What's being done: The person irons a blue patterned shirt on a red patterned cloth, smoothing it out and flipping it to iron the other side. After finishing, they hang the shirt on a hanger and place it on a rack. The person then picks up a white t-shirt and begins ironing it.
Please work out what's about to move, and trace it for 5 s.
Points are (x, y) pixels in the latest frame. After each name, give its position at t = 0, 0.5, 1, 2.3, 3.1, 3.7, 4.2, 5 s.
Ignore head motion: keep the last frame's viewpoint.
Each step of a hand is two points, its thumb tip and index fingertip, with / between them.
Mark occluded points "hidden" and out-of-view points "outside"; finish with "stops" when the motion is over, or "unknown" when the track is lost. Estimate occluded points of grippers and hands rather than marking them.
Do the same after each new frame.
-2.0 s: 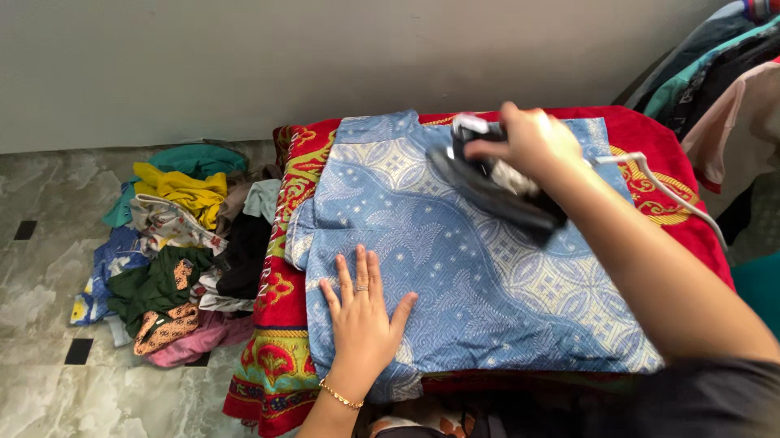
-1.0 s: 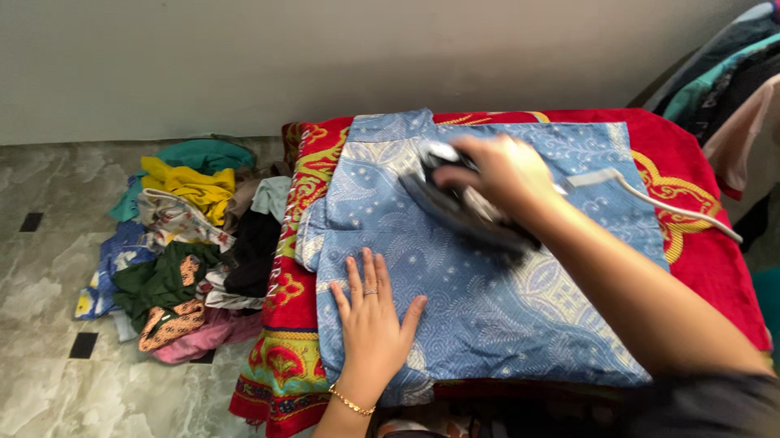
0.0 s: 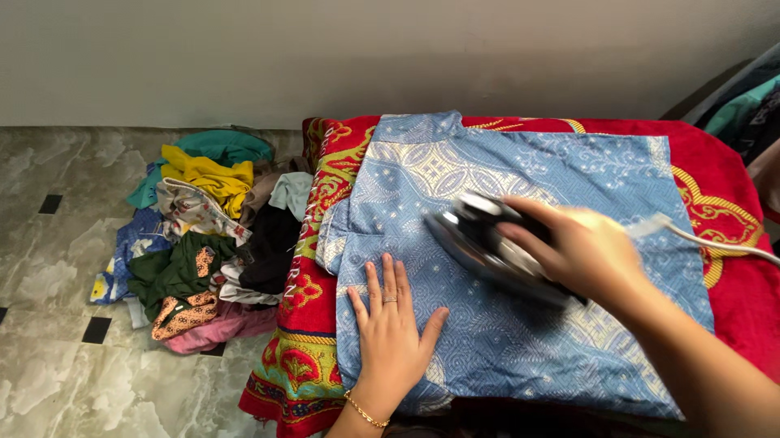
black and silver clothes iron: (506, 255) (431, 199) (576, 297) (633, 286) (686, 341) (669, 175) (729, 366) (692, 295)
left hand: (444, 310)/(393, 263) (446, 314)/(396, 267) (443, 315)/(393, 269) (522, 284)/(501, 225) (514, 279)/(496, 223) stops
right hand: (502, 234)/(506, 200) (412, 177)/(419, 149) (583, 278)/(592, 240) (654, 265)/(644, 228) (702, 318)/(697, 268) (681, 133)/(674, 112) (758, 344)/(764, 303) (715, 278)/(710, 230)

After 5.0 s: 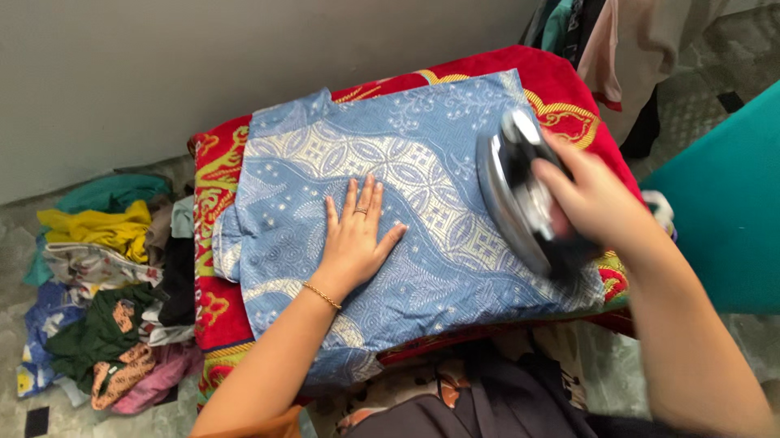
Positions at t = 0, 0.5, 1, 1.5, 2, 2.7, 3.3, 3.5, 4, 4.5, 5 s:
black and silver clothes iron: (534, 195) (520, 277) (375, 281) (492, 294) (306, 297) (386, 278) (370, 279) (442, 266) (284, 237) (424, 234) (307, 197)
left hand: (403, 229)/(376, 183) (302, 294)/(251, 259) (233, 300)/(198, 291) (239, 303)/(201, 293) (156, 348)/(157, 322) (214, 316)/(173, 307) (225, 312)/(171, 312) (297, 310)/(245, 284) (322, 310)/(269, 286) stops
right hand: (541, 175)/(532, 137) (538, 287)/(489, 240) (368, 291)/(330, 260) (525, 316)/(487, 283) (287, 307)/(257, 278) (385, 283)/(363, 251) (364, 288)/(341, 252) (445, 261)/(430, 225) (256, 234)/(240, 206) (413, 224)/(394, 191) (277, 181)/(265, 155)

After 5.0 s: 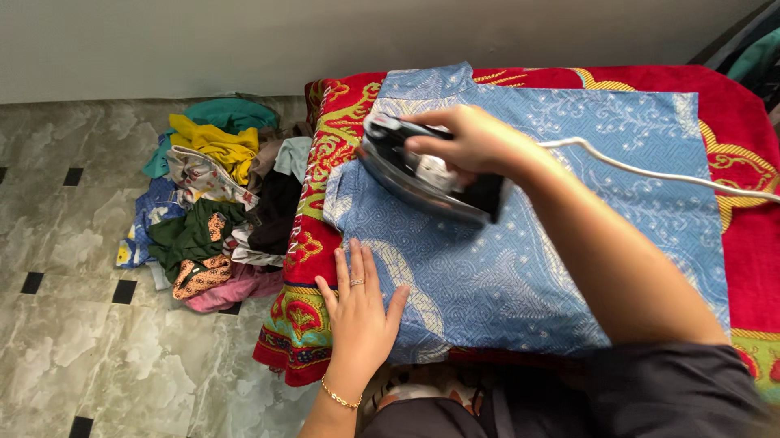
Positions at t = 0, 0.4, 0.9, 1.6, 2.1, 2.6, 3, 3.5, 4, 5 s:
black and silver clothes iron: (431, 173) (521, 242) (603, 244) (600, 257) (459, 174) (496, 208) (566, 226) (532, 130) (630, 273) (703, 312)
left hand: (406, 288)/(361, 247) (413, 283)/(368, 242) (443, 273)/(401, 228) (442, 274)/(401, 228) (444, 274)/(399, 231) (443, 276)/(400, 232) (442, 275)/(398, 231) (443, 279)/(398, 234) (436, 277)/(392, 232) (439, 283)/(393, 235)
right hand: (410, 150)/(401, 119) (509, 228)/(486, 193) (609, 220)/(602, 180) (599, 231)/(576, 192) (441, 153)/(432, 125) (482, 186)/(469, 152) (569, 202)/(567, 168) (523, 83)/(520, 66) (640, 241)/(649, 207) (723, 286)/(728, 243)

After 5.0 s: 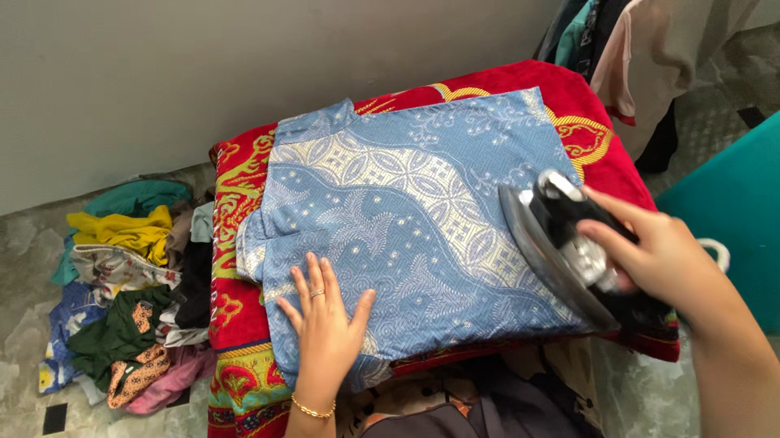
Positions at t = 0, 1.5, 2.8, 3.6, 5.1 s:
black and silver clothes iron: (578, 255) (540, 130) (450, 291) (425, 287) (532, 239)
left hand: (371, 295)/(320, 263) (375, 293)/(327, 260) (289, 286)/(253, 262) (286, 292)/(249, 267) (404, 305)/(365, 261)
right hand: (581, 230)/(579, 195) (536, 78)/(531, 72) (509, 351)/(452, 311) (430, 309)/(395, 269) (558, 233)/(558, 191)

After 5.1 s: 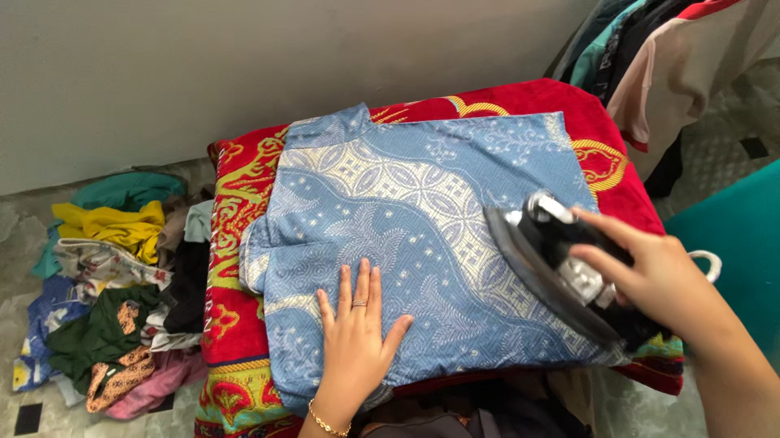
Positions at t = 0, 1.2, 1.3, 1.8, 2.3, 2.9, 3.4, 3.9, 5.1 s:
black and silver clothes iron: (573, 274) (681, 163) (688, 112) (652, 75) (660, 90) stops
blue patterned shirt: (429, 249) (452, 252) (452, 252) (433, 272) (467, 280) (464, 245) (515, 229) (415, 194) (448, 230)
left hand: (409, 318)/(371, 270) (303, 309)/(284, 315) (300, 306)/(297, 299) (284, 364)/(270, 328) (462, 347)/(446, 323) (311, 273)/(296, 236) (282, 230)/(300, 223) (169, 63)/(154, 56) (282, 282)/(286, 269)
right hand: (573, 255)/(574, 212) (687, 150)/(689, 147) (679, 119)/(686, 131) (620, 114)/(633, 107) (587, 205)/(630, 177) (545, 300)/(529, 284) (676, 152)/(663, 152) outside (634, 292)/(635, 273)

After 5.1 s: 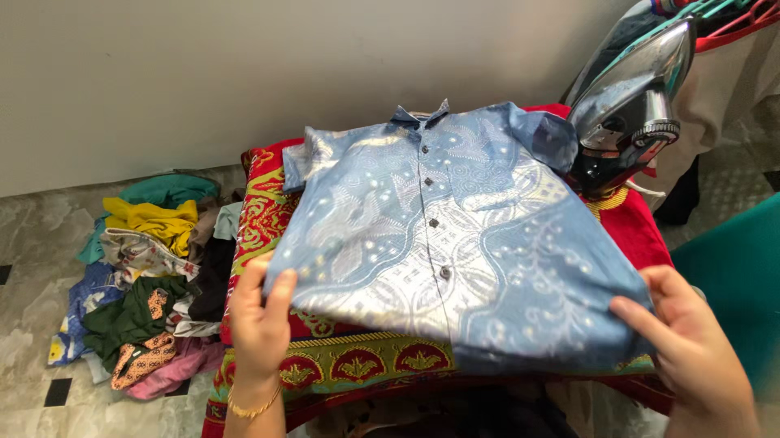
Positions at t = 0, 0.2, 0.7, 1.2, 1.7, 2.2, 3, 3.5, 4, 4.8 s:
black and silver clothes iron: (628, 112) (628, 112) (628, 112) (626, 99) (669, 134) (524, 253) (489, 257) (473, 163) (530, 258) (493, 242)
blue patterned shirt: (445, 237) (444, 257) (442, 261) (441, 257) (429, 263) (438, 261) stops
left hand: (290, 273)/(294, 262) (294, 314)/(295, 317) (319, 358)/(309, 348) (307, 196)/(279, 195) (268, 197)/(241, 190) (333, 293)/(290, 267) (327, 355)/(308, 338) (330, 338)/(294, 319) (426, 244)/(402, 196) (419, 230)/(403, 194)
right hand: (624, 309)/(625, 291) (617, 352)/(625, 325) (593, 352)/(595, 323) (606, 150)/(609, 154) (684, 132)/(696, 158) (516, 225)/(532, 197) (503, 237)/(518, 212) (460, 119)/(483, 116) (521, 234)/(546, 208) (500, 224)/(514, 203)

